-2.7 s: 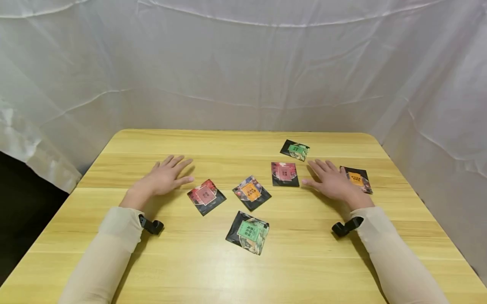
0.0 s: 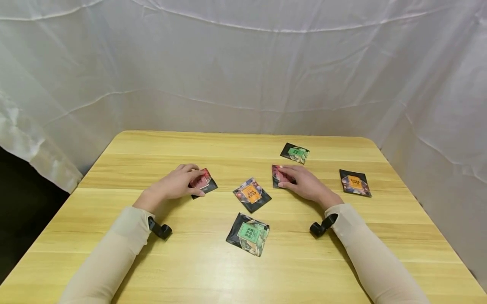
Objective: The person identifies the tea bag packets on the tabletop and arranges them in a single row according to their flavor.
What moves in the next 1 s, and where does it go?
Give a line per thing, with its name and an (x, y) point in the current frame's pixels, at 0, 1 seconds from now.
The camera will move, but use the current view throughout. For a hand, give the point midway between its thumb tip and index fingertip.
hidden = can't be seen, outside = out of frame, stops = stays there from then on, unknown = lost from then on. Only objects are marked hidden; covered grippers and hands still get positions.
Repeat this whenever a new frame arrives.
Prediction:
red tea bag packet: (200, 183) (193, 166)
left hand: (206, 182) (197, 165)

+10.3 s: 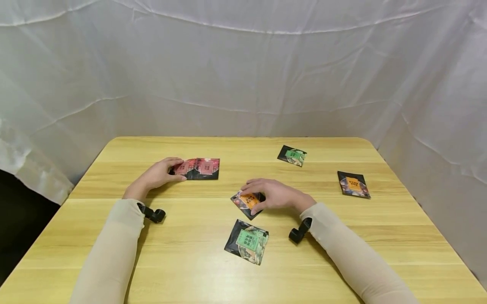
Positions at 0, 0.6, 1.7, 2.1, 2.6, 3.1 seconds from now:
orange tea bag packet: (250, 201) (249, 199) (240, 179) (238, 173) (236, 169) (235, 169)
right hand: (246, 203) (246, 200) (237, 179) (233, 171) (232, 168) (231, 168)

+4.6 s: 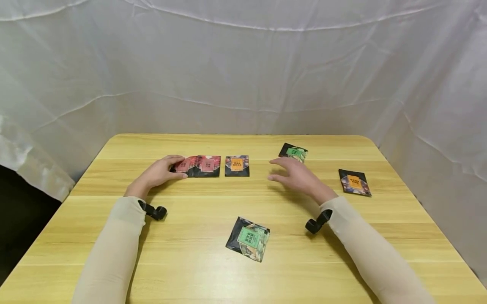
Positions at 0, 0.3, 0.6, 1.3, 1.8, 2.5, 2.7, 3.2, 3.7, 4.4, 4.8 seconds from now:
orange tea bag packet: (355, 182) (355, 182) (355, 182) (355, 182) (354, 183) (347, 180) (344, 179) (336, 181) (334, 181) (311, 178) (298, 175)

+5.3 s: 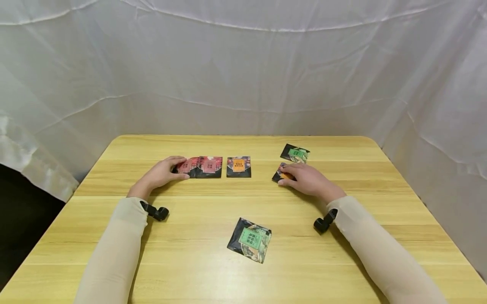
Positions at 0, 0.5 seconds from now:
orange tea bag packet: (288, 175) (278, 171)

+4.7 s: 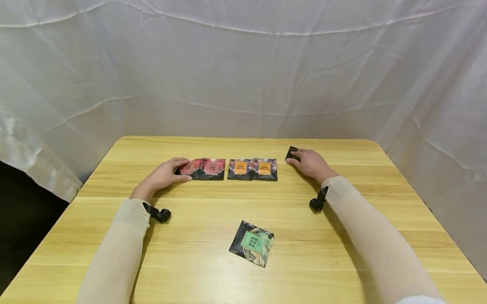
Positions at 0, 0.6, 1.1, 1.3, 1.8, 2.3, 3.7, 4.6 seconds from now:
green tea bag packet: (298, 157) (302, 161) (302, 168) (303, 170) (304, 174) (303, 173) (294, 171) (294, 171)
right hand: (291, 156) (293, 162) (296, 170) (297, 174) (301, 172) (301, 172) (290, 172) (283, 176)

